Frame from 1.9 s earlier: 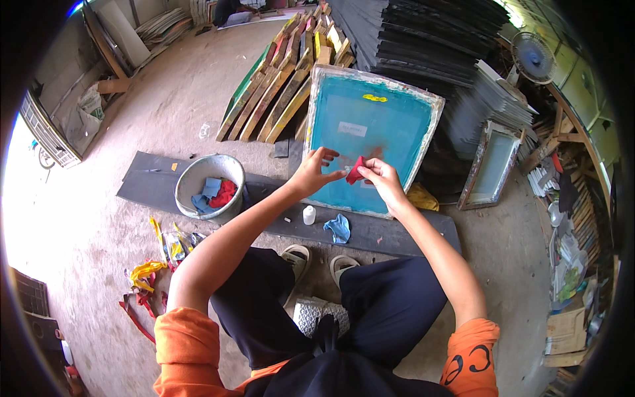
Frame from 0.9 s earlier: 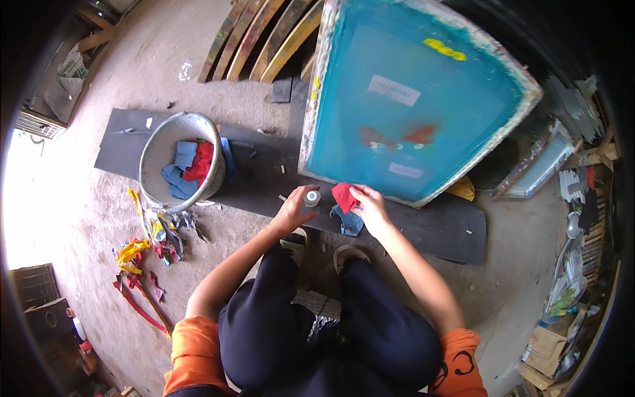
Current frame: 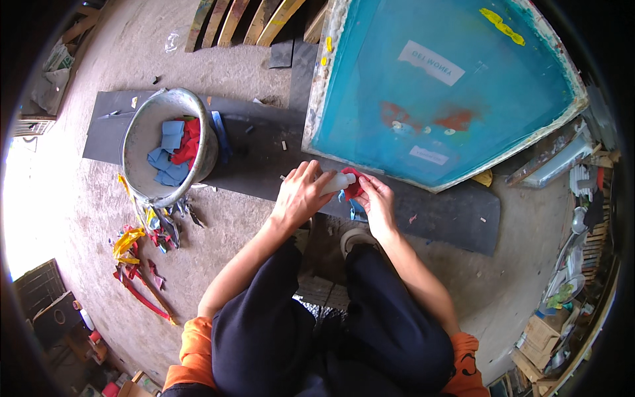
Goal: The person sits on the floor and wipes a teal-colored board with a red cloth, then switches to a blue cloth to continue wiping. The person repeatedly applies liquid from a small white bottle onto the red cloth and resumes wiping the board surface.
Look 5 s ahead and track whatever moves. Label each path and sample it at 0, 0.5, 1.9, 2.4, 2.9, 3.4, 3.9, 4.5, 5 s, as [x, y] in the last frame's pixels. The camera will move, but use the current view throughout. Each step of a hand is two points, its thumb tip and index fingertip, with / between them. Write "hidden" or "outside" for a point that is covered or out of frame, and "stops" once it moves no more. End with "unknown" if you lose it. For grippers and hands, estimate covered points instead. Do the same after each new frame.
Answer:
red cloth: [352, 183] [387, 171] [423, 111] [432, 114] [462, 110] [467, 112] [467, 120] [463, 113] [462, 102]
small white bottle: [337, 183] [322, 176] stops
left hand: [330, 192]/[335, 172] [329, 189]/[326, 168] [344, 91]/[302, 56] [347, 82]/[301, 51] [344, 82]/[298, 52] [344, 83]/[301, 53] [344, 85]/[302, 56] [349, 86]/[303, 54] [352, 85]/[305, 52]
right hand: [363, 178]/[354, 173] [410, 171]/[401, 163] [417, 128]/[420, 113] [435, 132]/[436, 114] [460, 120]/[463, 112] [463, 124]/[466, 119] [461, 130]/[461, 129] [460, 122]/[461, 125] [458, 113]/[460, 112]

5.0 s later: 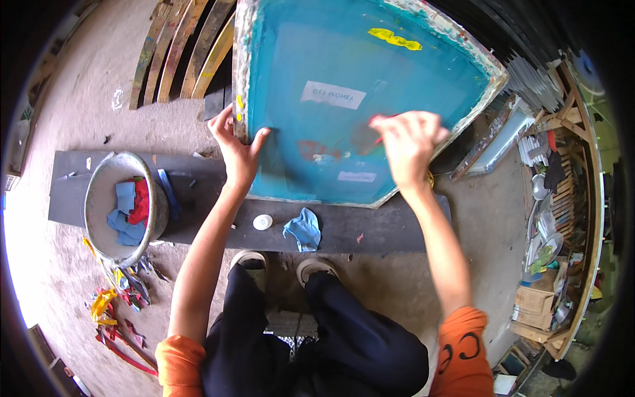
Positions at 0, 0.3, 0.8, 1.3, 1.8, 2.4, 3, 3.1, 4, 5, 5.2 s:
red cloth: [377, 121] [368, 124] [356, 148] [336, 163] [353, 158] [359, 166] [395, 135] [372, 151] [390, 151] [387, 105] [383, 109]
right hand: [376, 132]/[376, 131] [366, 139]/[366, 138] [357, 155]/[363, 151] [348, 161]/[348, 163] [368, 158]/[366, 158] [371, 166]/[370, 166] [384, 148]/[383, 147] [381, 155]/[381, 154] [390, 162]/[388, 160] [370, 123]/[370, 123] [384, 120]/[383, 121]

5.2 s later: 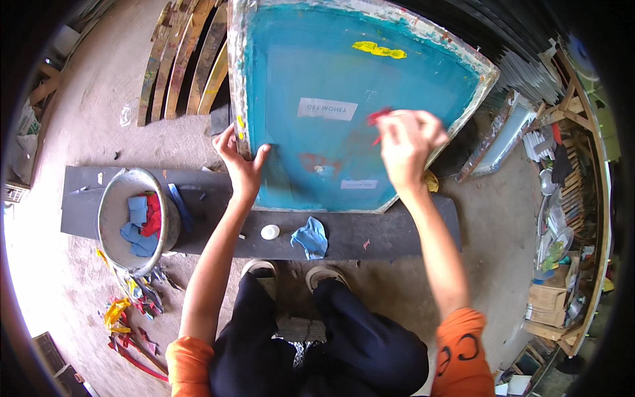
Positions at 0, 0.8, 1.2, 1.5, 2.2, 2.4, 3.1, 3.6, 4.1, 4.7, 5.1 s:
red cloth: [377, 118] [384, 121] [338, 149] [371, 129] [341, 215] [339, 222] [328, 222] stops
light blue cloth: [311, 237] [311, 237] [311, 237] [311, 237] [311, 237] [311, 237] [400, 143] [389, 123] [381, 116] [362, 150] [382, 118]
left hand: [272, 146]/[230, 128] [273, 143]/[230, 124] [273, 145]/[230, 127] [271, 145]/[231, 126] [270, 143]/[230, 125] [277, 144]/[232, 125] [270, 144]/[229, 126] [268, 145]/[226, 128] [267, 145]/[227, 128] [265, 143]/[224, 127] [259, 143]/[219, 129]
right hand: [382, 128]/[381, 129] [376, 139]/[372, 139] [358, 147]/[354, 146] [373, 143]/[371, 142] [347, 217]/[350, 217] [339, 228]/[342, 224] [412, 149]/[420, 145] [349, 143]/[368, 122] [354, 146]/[359, 122] [331, 171]/[353, 144] [323, 141]/[368, 121]

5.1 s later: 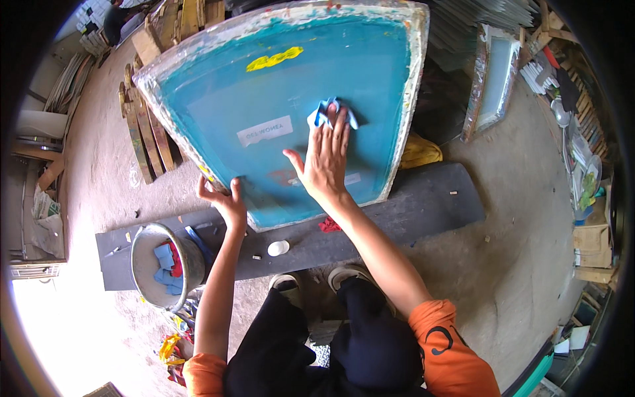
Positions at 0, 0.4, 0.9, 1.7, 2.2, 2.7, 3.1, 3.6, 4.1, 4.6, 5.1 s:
light blue cloth: [331, 113] [336, 90] [363, 105] [364, 62] [347, 62] [297, 62] [275, 203] [241, 185] [366, 197] [358, 101] [412, 31]
left hand: [236, 176]/[199, 176] [234, 176]/[198, 176] [233, 176]/[198, 174] [237, 177]/[201, 175] [239, 178]/[205, 175] [235, 180]/[210, 169] [233, 206]/[236, 189] [229, 213]/[238, 198] [258, 211]/[241, 190] [252, 213]/[235, 194] [255, 215]/[236, 196]
right hand: [286, 156]/[320, 120] [275, 129]/[329, 95] [295, 131]/[357, 102] [310, 111]/[348, 71] [300, 120]/[326, 73] [292, 126]/[281, 91] [296, 214]/[268, 208] [257, 197]/[235, 183] [359, 216]/[356, 195] [315, 138]/[348, 104] [348, 44]/[408, 28]

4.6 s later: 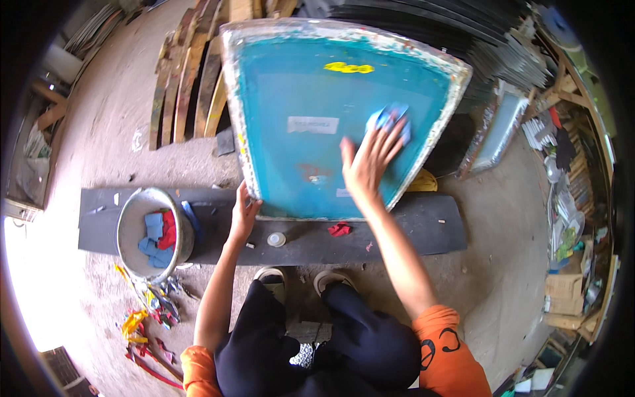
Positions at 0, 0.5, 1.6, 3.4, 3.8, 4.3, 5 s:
red cloth: [339, 229] [339, 229] [337, 229] [297, 233] [297, 219] [291, 241] [313, 229]
small white bottle: [277, 239] [277, 239] [277, 239] [280, 237] [276, 232] [269, 252] [269, 233]
light blue cloth: [390, 121] [451, 77] [313, 232] stops
left hand: [259, 201]/[246, 179] [261, 204]/[247, 182] [249, 220]/[243, 208] [289, 244]/[283, 227] [280, 243]/[272, 224] [271, 257]/[261, 234] [279, 241]/[268, 222]
right hand: [345, 143]/[380, 122] [398, 73]/[448, 74] [343, 232]/[340, 227] [305, 223]/[304, 220] [305, 209]/[303, 205] [295, 224]/[288, 219] [320, 213]/[315, 210]

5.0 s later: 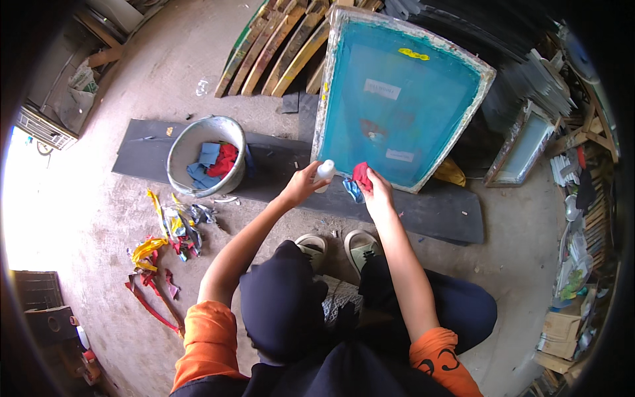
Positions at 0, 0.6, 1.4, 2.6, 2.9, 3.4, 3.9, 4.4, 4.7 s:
red cloth: [362, 177] [381, 133] [372, 129] [366, 124] [365, 127] [368, 120] [369, 130] [369, 144] [373, 143]
small white bottle: [323, 173] [327, 188] stops
left hand: [330, 182]/[323, 166] [331, 198]/[328, 182] [329, 140]/[317, 122] [334, 135]/[319, 111] stops
right hand: [370, 168]/[365, 166] [371, 135]/[377, 127] [371, 137]/[367, 129] [365, 125]/[368, 124] [367, 123]/[366, 121] [372, 117]/[371, 117] [371, 130]/[373, 130] [371, 144]/[373, 143] [380, 137]/[380, 137]

